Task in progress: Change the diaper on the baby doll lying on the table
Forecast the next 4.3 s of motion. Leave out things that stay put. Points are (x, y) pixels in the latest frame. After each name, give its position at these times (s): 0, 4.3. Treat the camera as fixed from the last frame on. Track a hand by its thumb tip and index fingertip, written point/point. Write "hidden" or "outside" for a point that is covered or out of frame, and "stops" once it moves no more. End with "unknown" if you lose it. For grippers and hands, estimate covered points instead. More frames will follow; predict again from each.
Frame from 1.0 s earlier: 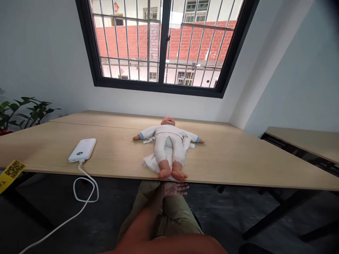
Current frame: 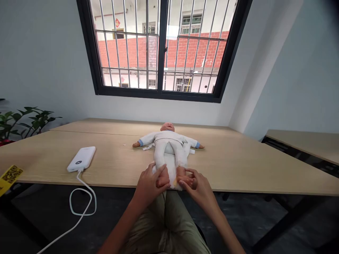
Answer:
white disposable diaper: (170, 166) (169, 145)
left hand: (168, 184)/(165, 166) (182, 154)/(188, 147)
right hand: (181, 181)/(184, 172) (185, 142)/(186, 140)

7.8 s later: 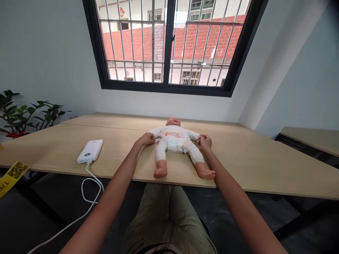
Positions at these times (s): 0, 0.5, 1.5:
left hand: (156, 141)/(154, 140) (155, 141)/(153, 139) (175, 135)/(172, 137)
right hand: (200, 138)/(200, 136) (198, 132)/(196, 131) (167, 140)/(168, 126)

